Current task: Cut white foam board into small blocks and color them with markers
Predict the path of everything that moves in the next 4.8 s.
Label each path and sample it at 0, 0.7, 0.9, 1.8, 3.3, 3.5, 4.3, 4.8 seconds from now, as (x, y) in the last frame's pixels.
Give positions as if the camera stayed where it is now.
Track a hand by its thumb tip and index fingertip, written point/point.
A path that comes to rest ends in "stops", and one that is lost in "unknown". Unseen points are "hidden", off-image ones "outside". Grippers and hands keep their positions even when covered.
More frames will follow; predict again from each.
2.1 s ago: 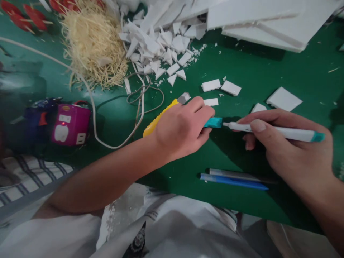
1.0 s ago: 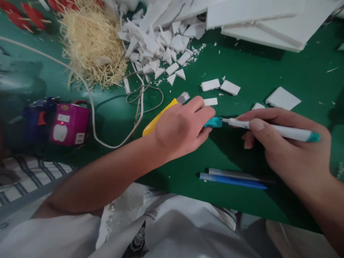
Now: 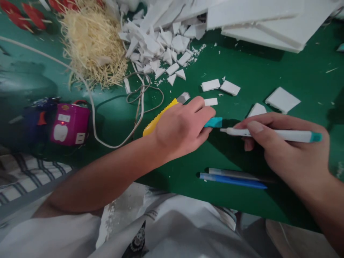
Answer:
white marker with teal end: (273, 134) (267, 128) (270, 129) (269, 136) (267, 130) (269, 136) (261, 129) (265, 134)
right hand: (242, 121)/(237, 131) (238, 122)/(236, 124) (240, 119)/(236, 123) (234, 123)/(234, 133) (241, 123)/(238, 122) (238, 125)/(235, 130) (237, 124)/(235, 123) (238, 125)/(236, 128)

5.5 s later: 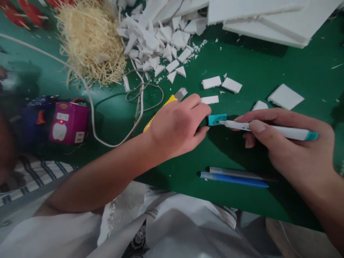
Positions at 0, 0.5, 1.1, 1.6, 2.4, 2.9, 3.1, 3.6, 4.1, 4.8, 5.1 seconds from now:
white marker with teal end: (269, 130) (263, 128) (264, 127) (266, 133) (260, 128) (261, 128) (260, 128) (259, 129) (308, 118) (315, 120) (315, 119)
left hand: (201, 123)/(201, 120) (202, 123)/(203, 121) (201, 123)/(203, 121) (202, 123)/(203, 121) (202, 123)/(203, 121) (201, 123)/(202, 120) (201, 123)/(202, 120) (202, 122)/(203, 120) (202, 123)/(204, 120) (211, 121)/(205, 118) (200, 103)/(202, 99)
right hand: (240, 121)/(236, 123) (238, 121)/(233, 124) (237, 121)/(235, 119) (237, 122)/(233, 128) (234, 122)/(232, 123) (236, 120)/(233, 123) (234, 123)/(232, 121) (234, 123)/(231, 123) (282, 108)/(275, 106) (286, 107)/(279, 102) (287, 108)/(278, 102)

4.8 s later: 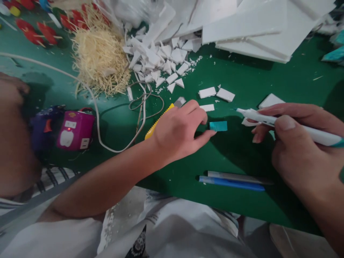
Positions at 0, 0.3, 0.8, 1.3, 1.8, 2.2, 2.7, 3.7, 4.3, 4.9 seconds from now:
white marker with teal end: (293, 128) (293, 127) (294, 128) (292, 128) (277, 137) (270, 139) (269, 137) (271, 144) (269, 143) (266, 137)
wide teal foam block: (218, 126) (218, 126) (218, 126) (214, 108) (217, 116) stops
narrow foam block: (206, 108) (206, 109) (209, 124) (212, 118) (212, 132) stops
left hand: (208, 127)/(202, 125) (197, 112)/(199, 108) (197, 126)/(199, 127) (200, 121)/(201, 122) (203, 132)/(202, 132) stops
right hand: (270, 116)/(264, 112) (271, 117)/(263, 112) (271, 116)/(263, 115) (265, 118)/(262, 116) (246, 122)/(244, 130) (243, 128)/(242, 136) (242, 126)/(240, 131) (240, 128)/(240, 141) (240, 130)/(238, 139) (243, 129)/(239, 133)

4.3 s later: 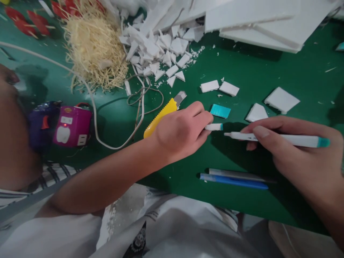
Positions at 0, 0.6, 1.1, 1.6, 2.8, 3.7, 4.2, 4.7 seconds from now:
white marker with teal end: (277, 139) (274, 133) (278, 139) (277, 141) (273, 137) (271, 133) (270, 135) (271, 141)
right hand: (245, 125)/(242, 135) (249, 124)/(244, 129) (246, 124)/(244, 135) (244, 127)/(243, 139) (242, 126)/(241, 132) (244, 126)/(241, 128) (243, 125)/(240, 130) (239, 129)/(238, 136)

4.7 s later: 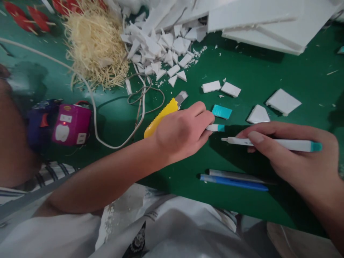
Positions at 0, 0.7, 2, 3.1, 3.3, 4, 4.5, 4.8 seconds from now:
white marker with teal end: (273, 143) (272, 139) (273, 138) (282, 137) (283, 138) (279, 142) (276, 136) (275, 135)
narrow foam block: (216, 128) (217, 132) (218, 129) (222, 130) (221, 128) stops
left hand: (206, 127)/(204, 128) (207, 129)/(204, 129) (210, 132)/(206, 127) (208, 130)/(211, 124) (210, 128)/(207, 129) stops
right hand: (240, 130)/(239, 138) (244, 124)/(240, 131) (243, 125)/(239, 131) (253, 120)/(246, 129) (255, 123)/(247, 132) (247, 127)/(242, 137) (249, 124)/(243, 132) (248, 125)/(242, 128)

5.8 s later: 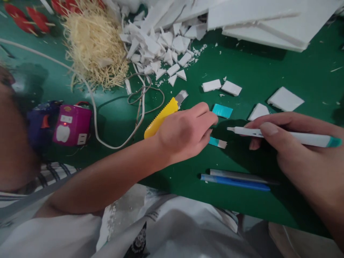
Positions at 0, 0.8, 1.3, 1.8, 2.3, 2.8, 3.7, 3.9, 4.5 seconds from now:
white marker with teal end: (285, 136) (286, 136) (286, 136) (283, 141) (273, 143) (269, 136) (279, 142) (275, 138) (276, 138)
narrow foam block: (218, 143) (218, 146) (219, 139) (215, 131) stops
left hand: (205, 127)/(208, 128) (209, 143)/(218, 137) (207, 137)/(215, 130) (203, 130)/(204, 129) stops
right hand: (254, 118)/(247, 131) (252, 122)/(249, 131) (252, 119)/(248, 130) (252, 129)/(245, 136) (240, 132)/(240, 137) (241, 128)/(238, 131) (243, 128)/(240, 137) (244, 128)/(240, 133) (247, 127)/(242, 134)

